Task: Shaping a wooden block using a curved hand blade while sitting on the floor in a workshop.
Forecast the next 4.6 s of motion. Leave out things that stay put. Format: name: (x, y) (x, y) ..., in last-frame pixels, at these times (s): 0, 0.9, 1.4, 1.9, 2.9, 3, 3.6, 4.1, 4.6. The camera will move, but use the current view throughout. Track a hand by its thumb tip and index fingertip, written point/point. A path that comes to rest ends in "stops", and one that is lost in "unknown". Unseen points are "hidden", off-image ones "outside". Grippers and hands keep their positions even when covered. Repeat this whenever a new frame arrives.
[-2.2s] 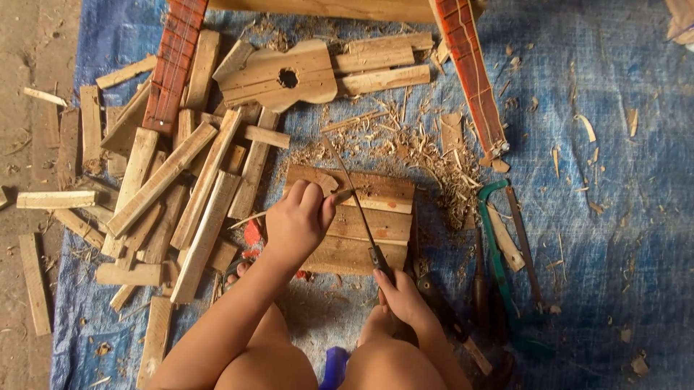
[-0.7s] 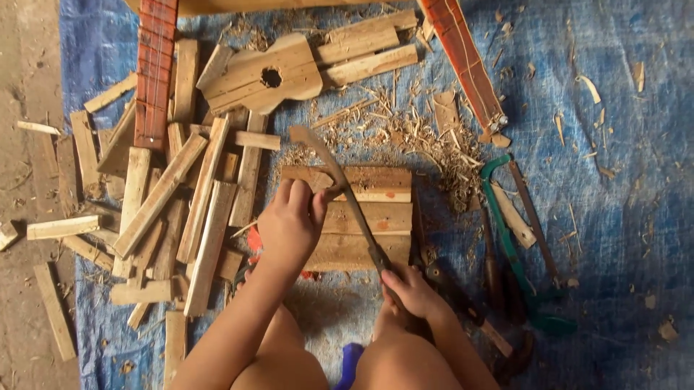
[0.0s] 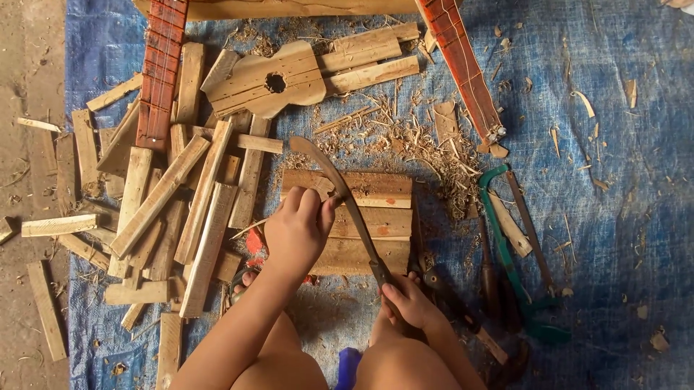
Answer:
curved hand blade: (359, 222) (356, 220) (353, 226) (356, 220) (352, 211) (357, 207) (366, 217) (367, 207) (361, 203)
tapered wooden slat: (331, 200) (328, 199) (325, 206) (327, 205) (318, 184) (323, 185) (349, 171) (344, 164) (330, 156)
left hand: (327, 196)/(314, 202) (320, 198)/(312, 202) (319, 212)/(316, 208) (332, 210)/(317, 212) (339, 178)/(297, 181) (338, 175)/(296, 175) (366, 139)/(327, 132) (357, 133)/(318, 139) (331, 134)/(304, 143)
right hand: (384, 285)/(380, 293) (382, 286)/(380, 289) (383, 287)/(381, 287) (379, 273)/(382, 294) (372, 258)/(372, 276) (376, 254)/(375, 272) stops

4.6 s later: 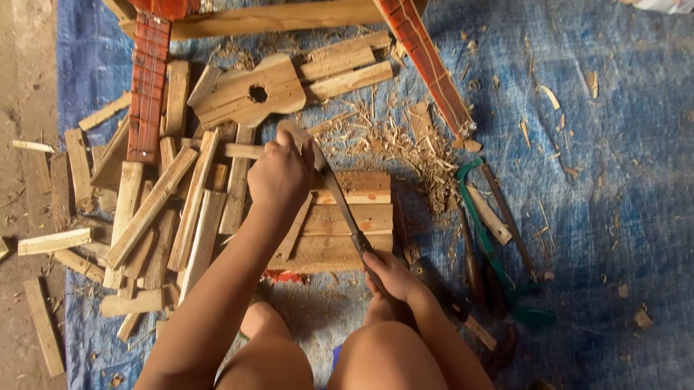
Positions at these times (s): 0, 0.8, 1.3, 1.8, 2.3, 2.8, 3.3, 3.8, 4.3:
curved hand blade: (344, 208) (344, 212) (345, 212) (345, 211) (345, 215) (345, 213) (339, 214) (329, 222) (332, 218)
tapered wooden slat: (309, 163) (319, 167) (315, 167) (312, 168) (313, 171) (315, 178) (308, 186) (296, 197) (299, 196)
left hand: (308, 141)/(285, 152) (314, 153)/(299, 156) (309, 158)/(295, 160) (305, 159)/(290, 160) (311, 147)/(286, 156) (311, 165)/(294, 165) (297, 178)/(283, 174) (282, 191)/(272, 191) (280, 185)/(267, 187)
right hand: (366, 254)/(362, 277) (377, 261)/(361, 281) (369, 261)/(362, 277) (370, 260)/(365, 276) (369, 264)/(363, 283) (375, 264)/(365, 284) (370, 265)/(362, 285) (361, 275)/(363, 289) (360, 269)/(360, 281)

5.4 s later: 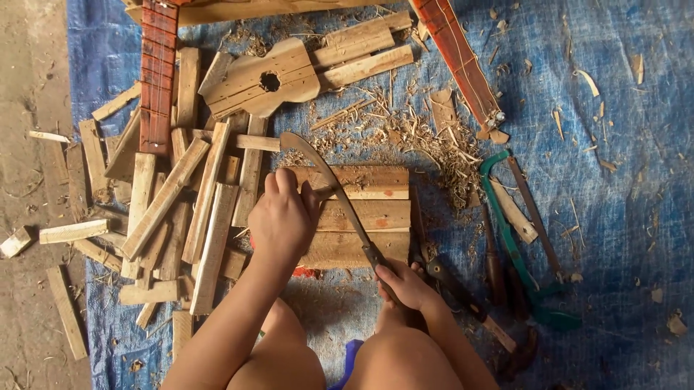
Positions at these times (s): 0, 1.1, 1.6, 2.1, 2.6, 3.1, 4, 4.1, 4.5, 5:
curved hand blade: (350, 213) (356, 222) (356, 224) (362, 221) (365, 217) (374, 212) (371, 215) (371, 214) (366, 215) (372, 213)
tapered wooden slat: (317, 195) (251, 223) (216, 240) (210, 240) (214, 245) (212, 248) (213, 238) stops
long wooden slat: (207, 192) (207, 192) (207, 192) (207, 192) (207, 192) (207, 192) (208, 196) (211, 197) (219, 217) (277, 224)
left hand: (306, 188)/(292, 191) (225, 232)/(225, 233) (191, 272)/(204, 266) (217, 268)/(224, 261) (217, 272)/(209, 268) (198, 281)/(188, 282) (182, 252)/(192, 246) (186, 257)/(197, 253) (186, 272)/(186, 264) (241, 256)/(225, 246)
right hand: (383, 266)/(376, 277) (372, 267)/(376, 278) (381, 273)/(396, 281) (387, 272)/(398, 278) (390, 268)/(402, 275) (398, 265)/(407, 273) (395, 267)/(405, 276) (395, 267)/(404, 276) (390, 269)/(396, 275) (392, 272)/(383, 289)

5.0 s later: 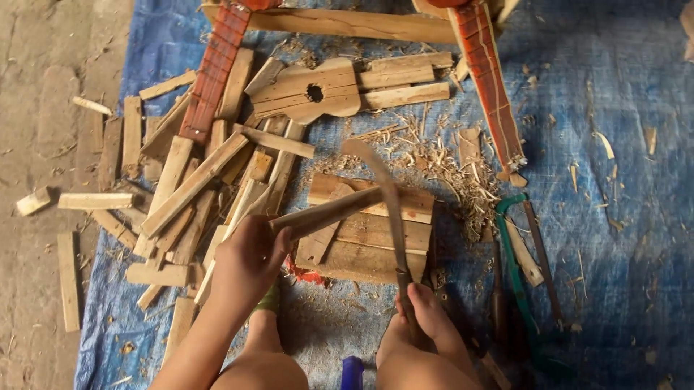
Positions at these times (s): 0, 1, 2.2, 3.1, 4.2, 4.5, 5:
curved hand blade: (397, 225) (329, 256) (367, 230) (370, 225) (375, 243) (383, 241) (376, 229)
long wooden slat: (320, 214) (320, 228) (315, 227) (319, 234) (327, 233) stops
left hand: (286, 236)/(273, 225) (295, 243)/(278, 236) (289, 237)/(274, 231) (311, 251)/(295, 239) (311, 253)/(296, 243) (315, 259)/(300, 249) (311, 258)/(297, 249)
right hand: (409, 285)/(398, 301) (390, 319)/(393, 318) (391, 279)/(400, 297) (393, 276)/(399, 295) (391, 282)/(396, 297) (394, 274)/(395, 292) (387, 269)/(389, 293)

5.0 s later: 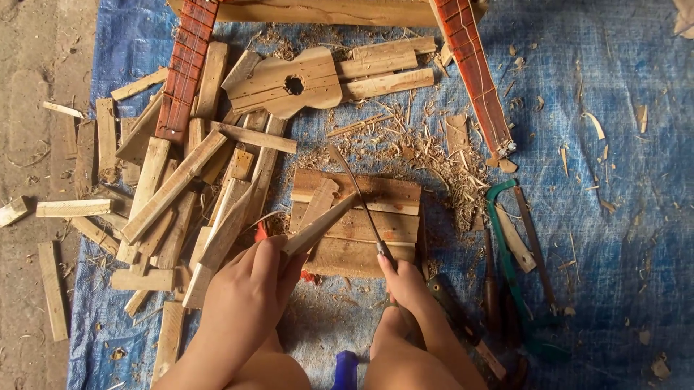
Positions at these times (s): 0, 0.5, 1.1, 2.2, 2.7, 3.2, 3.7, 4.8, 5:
left hand: (296, 254)/(279, 246) (290, 253)/(272, 243) (284, 254)/(267, 236) (276, 263)/(261, 250) (278, 273)/(263, 256) (281, 268)/(267, 255) (284, 265)/(267, 250) (290, 265)/(270, 254) (294, 268)/(276, 256)

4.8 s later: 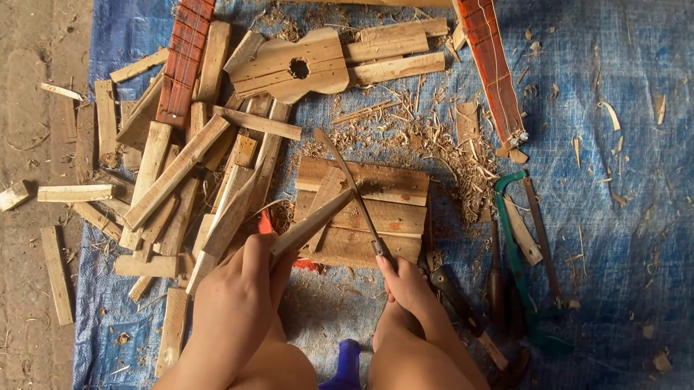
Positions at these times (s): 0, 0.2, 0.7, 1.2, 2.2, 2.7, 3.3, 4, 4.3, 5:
curved hand blade: (364, 212) (375, 214) (378, 214) (374, 217) (380, 211) (374, 212) (374, 212) (381, 217) (377, 212) (383, 216)
long wooden slat: (307, 226) (313, 227) (321, 227) (313, 229) (313, 226) (314, 229) (312, 227) (311, 225) (311, 225) (185, 195)
left hand: (289, 257)/(269, 245) (294, 260)/(276, 247) (297, 266)/(281, 251) (284, 261)/(268, 247) (286, 256)/(266, 249) (290, 260)/(272, 245) (288, 258)/(271, 245) (280, 249)/(257, 255) (283, 254)/(258, 257) (100, 256)/(103, 257)
right hand: (380, 259)/(384, 280) (382, 257)/(387, 285) (385, 250)/(390, 285) (385, 253)/(389, 284) (391, 243)/(394, 259) (389, 252)/(395, 272) (389, 253)/(393, 276) (389, 248)/(392, 273) stops

